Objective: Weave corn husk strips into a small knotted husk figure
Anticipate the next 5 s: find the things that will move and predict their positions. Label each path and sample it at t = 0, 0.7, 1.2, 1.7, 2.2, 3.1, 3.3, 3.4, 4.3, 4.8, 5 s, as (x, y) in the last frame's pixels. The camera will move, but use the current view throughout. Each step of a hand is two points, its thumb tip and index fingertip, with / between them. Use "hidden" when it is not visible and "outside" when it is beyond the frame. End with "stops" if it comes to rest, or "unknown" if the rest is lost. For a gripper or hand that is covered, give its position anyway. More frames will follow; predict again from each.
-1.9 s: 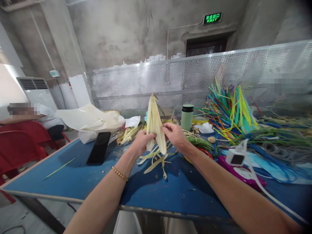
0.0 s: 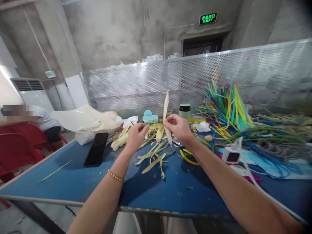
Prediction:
single tapered corn husk strip: (166, 118) (143, 125) (143, 120) (142, 120) (144, 117) (136, 125) (140, 126) (139, 126) (133, 121) (138, 112) (146, 111)
scissors with yellow and red handles: (187, 153) (187, 153) (187, 153) (187, 153) (187, 153) (187, 153) (187, 153) (187, 153) (189, 140) (193, 144) (194, 142)
left hand: (148, 126)/(147, 128) (148, 126)/(148, 130) (155, 131)/(154, 133) (151, 128)/(151, 132) (152, 131)/(152, 132) (156, 136)/(156, 137) (159, 139)/(157, 140) (158, 138)/(157, 139) (154, 134)/(154, 137) (163, 116)/(163, 118) (173, 116)/(173, 119)
right hand: (164, 123)/(166, 122) (156, 133)/(156, 134) (154, 131)/(155, 132) (155, 133)/(151, 135) (153, 134)/(151, 135) (159, 136)/(158, 137) (182, 137)/(183, 143) (188, 148)/(189, 150) (186, 136)/(185, 142) (178, 135)/(179, 136) (179, 134)/(180, 135)

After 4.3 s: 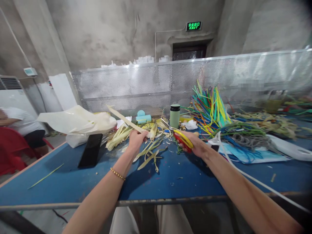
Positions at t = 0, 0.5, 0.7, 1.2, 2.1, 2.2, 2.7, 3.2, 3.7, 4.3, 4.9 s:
single tapered corn husk strip: (128, 122) (133, 113) (140, 111) (142, 115) (150, 122) (150, 123) (143, 124) (148, 122) (148, 124) (153, 121) (152, 121)
scissors with yellow and red handles: (179, 136) (183, 140) (184, 137) (185, 137) (180, 149) (180, 149) (177, 156) stops
left hand: (148, 132)/(148, 135) (156, 116)/(156, 118) (165, 116)/(165, 118) (171, 117)/(172, 119) (168, 137)/(164, 136) (167, 139)/(163, 138) (156, 135)/(154, 135) (153, 134)/(152, 135) (153, 139)/(155, 137) (157, 137)/(156, 137) (156, 138)/(156, 137)
right hand: (176, 133)/(176, 139) (170, 132)/(171, 134) (170, 132)/(172, 133) (173, 129)/(174, 132) (181, 145)/(180, 143) (180, 145)/(181, 144) (158, 134)/(153, 135) (157, 139)/(153, 140) (158, 140)/(155, 140) (159, 139)/(157, 140) (160, 137)/(160, 141)

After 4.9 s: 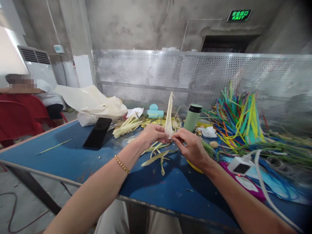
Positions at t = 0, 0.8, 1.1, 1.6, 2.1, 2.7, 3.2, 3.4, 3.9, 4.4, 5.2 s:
single tapered corn husk strip: (169, 117) (171, 117) (173, 119) (171, 120) (165, 128) (167, 128) (162, 126) (163, 121) (162, 121) (173, 118) (166, 128)
left hand: (170, 138)/(170, 136) (174, 137)/(172, 136) (178, 138)/(174, 138) (176, 139)/(173, 141) (170, 138)/(170, 137) (173, 139)/(173, 138) (175, 137)/(173, 141) (177, 138)/(174, 143) (180, 142)/(171, 145) (177, 139)/(172, 143) (172, 139)/(172, 140)
right hand: (174, 138)/(173, 141) (174, 136)/(177, 133) (175, 137)/(178, 132) (174, 136)/(176, 132) (175, 138)/(172, 138) (175, 139)/(174, 141) (177, 137)/(176, 141) (176, 137)/(177, 140) (176, 139)/(177, 142) (175, 136)/(179, 141) (176, 138)/(173, 139)

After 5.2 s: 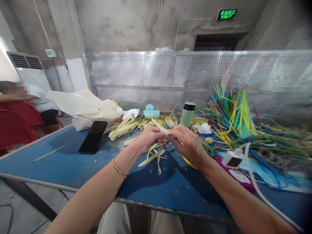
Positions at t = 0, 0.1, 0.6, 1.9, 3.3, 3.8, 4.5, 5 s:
single tapered corn husk strip: (160, 127) (162, 127) (164, 123) (175, 112) (164, 123) (166, 121) (174, 114) (183, 110)
left hand: (166, 137)/(167, 139) (167, 137)/(167, 139) (168, 136)/(170, 138) (172, 133)/(170, 140) (168, 132)/(162, 139) (167, 133)/(166, 140) (165, 140)/(167, 141) (171, 134)/(168, 140)

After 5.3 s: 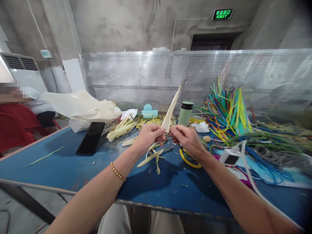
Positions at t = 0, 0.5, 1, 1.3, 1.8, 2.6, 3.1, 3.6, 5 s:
single tapered corn husk strip: (171, 112) (181, 109) (175, 109) (161, 115) (160, 117) (169, 118) (169, 114) (175, 108) (148, 108)
scissors with yellow and red handles: (188, 158) (188, 158) (188, 158) (188, 158) (188, 158) (188, 158) (188, 158) (188, 158) (190, 143)
left hand: (167, 130)/(165, 137) (168, 133)/(166, 140) (171, 141)/(167, 146) (166, 134)/(165, 139) (167, 134)/(164, 141) (170, 135)/(169, 144) (169, 133)/(169, 139) (169, 132)/(166, 140) (143, 122)/(141, 122)
right hand: (170, 129)/(171, 136) (168, 134)/(172, 139) (168, 138)/(173, 144) (170, 133)/(170, 135) (168, 136)/(167, 138) (170, 136)/(171, 139) (169, 130)/(173, 138) (167, 132)/(172, 137) (186, 142)/(187, 141)

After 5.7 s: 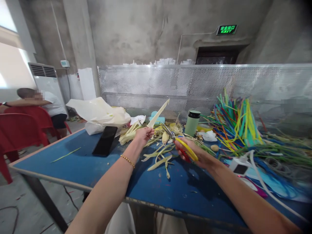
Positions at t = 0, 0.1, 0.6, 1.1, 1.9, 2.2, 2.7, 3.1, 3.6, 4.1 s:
single tapered corn husk strip: (157, 115) (161, 115) (169, 117) (168, 118) hidden hidden hidden hidden hidden hidden
scissors with yellow and red handles: (181, 144) (180, 145) (175, 146) (174, 144) (177, 144) (186, 152) (190, 156) stops
knotted corn husk figure: (162, 162) (162, 162) (162, 162) (162, 162) (162, 162) (162, 162) (162, 162) (162, 162) (159, 160) (158, 157)
left hand: (153, 128)/(152, 128) (155, 129)/(154, 130) (158, 132)/(158, 133) (157, 132)/(156, 133) (156, 130)/(154, 131) (162, 132)/(159, 133) (175, 145)/(174, 148) (175, 147)/(172, 149) (157, 162)/(158, 154) (150, 154)/(153, 153)
right hand: (174, 144)/(175, 143) (171, 145)/(173, 145) (166, 147)/(168, 143) (164, 144)/(167, 143) (170, 141)/(174, 141) (184, 149)/(188, 148) (174, 141)/(173, 144) (178, 138)/(180, 142) (183, 136)/(186, 140) (177, 142)/(179, 146)

